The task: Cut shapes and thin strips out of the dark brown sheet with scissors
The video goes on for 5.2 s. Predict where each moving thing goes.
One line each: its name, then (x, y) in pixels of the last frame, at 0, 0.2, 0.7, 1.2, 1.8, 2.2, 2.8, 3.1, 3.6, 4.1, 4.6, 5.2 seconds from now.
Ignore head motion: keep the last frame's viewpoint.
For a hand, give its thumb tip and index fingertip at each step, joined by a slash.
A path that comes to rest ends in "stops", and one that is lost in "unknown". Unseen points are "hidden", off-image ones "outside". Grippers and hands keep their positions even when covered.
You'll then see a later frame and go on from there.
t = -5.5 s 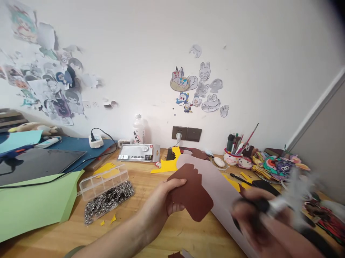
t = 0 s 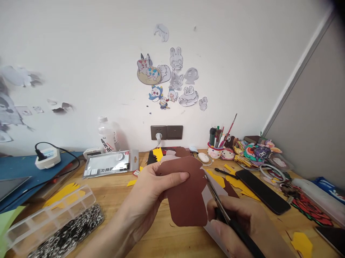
dark brown paper cutout: (186, 190) (185, 187) (183, 186) (178, 183) (181, 188) (184, 192) (183, 193) (183, 195) (183, 195) stops
black-handled scissors: (222, 209) (222, 210) (223, 212) (220, 219) (220, 224) (220, 222) (221, 223) (223, 227) stops
left hand: (191, 174)/(191, 166) (189, 172)/(190, 166) (186, 170)/(189, 164) (179, 162)/(183, 157) (181, 169)/(185, 164) (184, 174)/(189, 168) (186, 172)/(189, 170) (188, 172)/(192, 171) (188, 175)/(194, 175) (187, 174)/(193, 174) (184, 176)/(192, 175) (185, 176)/(193, 174)
right hand: (212, 221)/(206, 226) (215, 224)/(214, 232) (218, 224)/(215, 234) (216, 234)/(214, 247) (214, 247)/(207, 243) (218, 249)/(215, 244) (217, 245)/(215, 247) (222, 255)/(212, 247) (211, 239)/(203, 236) unknown

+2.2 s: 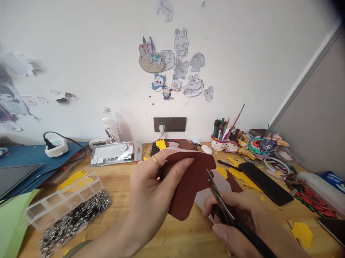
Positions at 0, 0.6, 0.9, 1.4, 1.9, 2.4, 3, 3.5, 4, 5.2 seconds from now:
dark brown paper cutout: (189, 179) (188, 179) (189, 181) (188, 181) (188, 182) (188, 183) (189, 184) (190, 185) (190, 186) (198, 202)
black-handled scissors: (224, 209) (225, 210) (227, 214) (226, 213) (225, 213) (225, 214) (227, 215) (227, 215) (227, 215) (234, 212)
left hand: (189, 162)/(195, 156) (192, 160)/(194, 158) (194, 160)/(198, 158) (194, 163)/(200, 162) (193, 162)/(199, 161) (189, 164)/(198, 162) (190, 164)/(199, 162) (191, 165)/(199, 162) (192, 166)/(198, 163) (206, 189)/(204, 174)
right hand: (221, 233)/(218, 228) (219, 229)/(218, 231) (224, 239)/(215, 231) (214, 224)/(207, 220) unknown

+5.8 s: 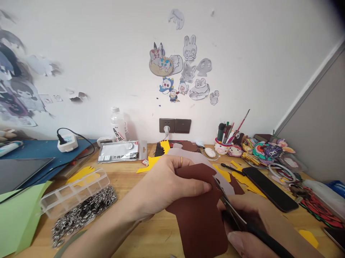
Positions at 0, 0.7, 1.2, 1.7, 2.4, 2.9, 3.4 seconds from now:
dark brown paper cutout: (198, 209) (195, 214) (187, 216) (187, 214) (205, 215) (207, 217) (211, 216)
black-handled scissors: (235, 213) (230, 218) (229, 219) (229, 219) (236, 212) stops
left hand: (211, 186)/(214, 180) (208, 191)/(213, 185) (209, 179)/(216, 189) (209, 176)/(216, 186) (216, 185)/(214, 185) (217, 186)/(218, 186) (217, 185)/(217, 186)

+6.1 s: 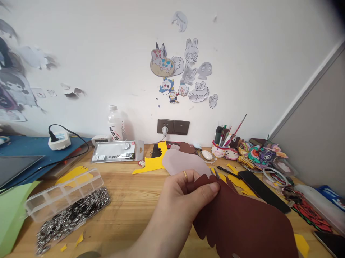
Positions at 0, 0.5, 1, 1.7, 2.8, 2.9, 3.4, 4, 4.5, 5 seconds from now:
dark brown paper cutout: (240, 222) (241, 222) (227, 221) (211, 202) (201, 193) (202, 187) (195, 178) (190, 181) (180, 170) (181, 170)
black-handled scissors: hidden hidden (241, 191) (238, 192) (241, 185) (244, 183) (241, 185) (233, 186) (219, 194) (215, 200)
left hand: (218, 184)/(212, 198) (219, 184)/(214, 201) (215, 184)/(214, 198) (204, 172)/(206, 175) (183, 149)/(219, 180) (181, 146)/(219, 178) (203, 186)/(203, 176) (203, 179)/(204, 176) (192, 163)/(195, 166) (190, 165)/(194, 168)

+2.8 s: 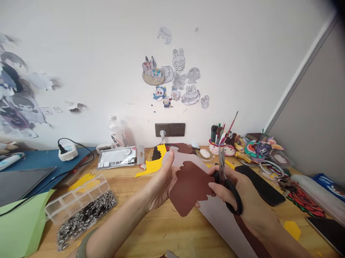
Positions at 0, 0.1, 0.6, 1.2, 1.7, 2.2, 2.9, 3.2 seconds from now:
dark brown paper cutout: (190, 187) (191, 182) (184, 175) (180, 178) (170, 169) stops
black-handled scissors: (224, 178) (226, 176) (222, 178) (216, 180) (205, 187) (203, 192) stops
left hand: (174, 151)/(205, 175) (171, 148)/(205, 173) (190, 181)/(191, 173) (189, 175)/(192, 173) (179, 162)/(184, 165) (179, 164)/(183, 167) (180, 162)/(186, 160) (179, 161)/(188, 159)
right hand: (208, 181)/(209, 178) (209, 180)/(210, 175) (203, 176)/(203, 169) (199, 181)/(199, 171) (197, 197)/(188, 187) (194, 208)/(187, 196) (190, 204)/(188, 197) (192, 203)/(192, 201)

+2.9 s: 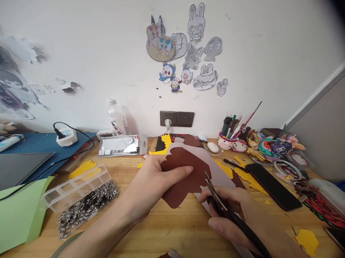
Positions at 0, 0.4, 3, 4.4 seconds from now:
dark brown paper cutout: (185, 175) (184, 175) (186, 184) (190, 190)
black-handled scissors: (219, 204) (220, 203) (217, 207) (228, 202)
left hand: (195, 167)/(201, 163) (195, 166)/(204, 163) (192, 171)/(210, 176) (198, 176)/(204, 166)
right hand: (205, 220)/(201, 207) (207, 217)/(205, 211) (211, 222)/(206, 218) (221, 215)/(210, 212)

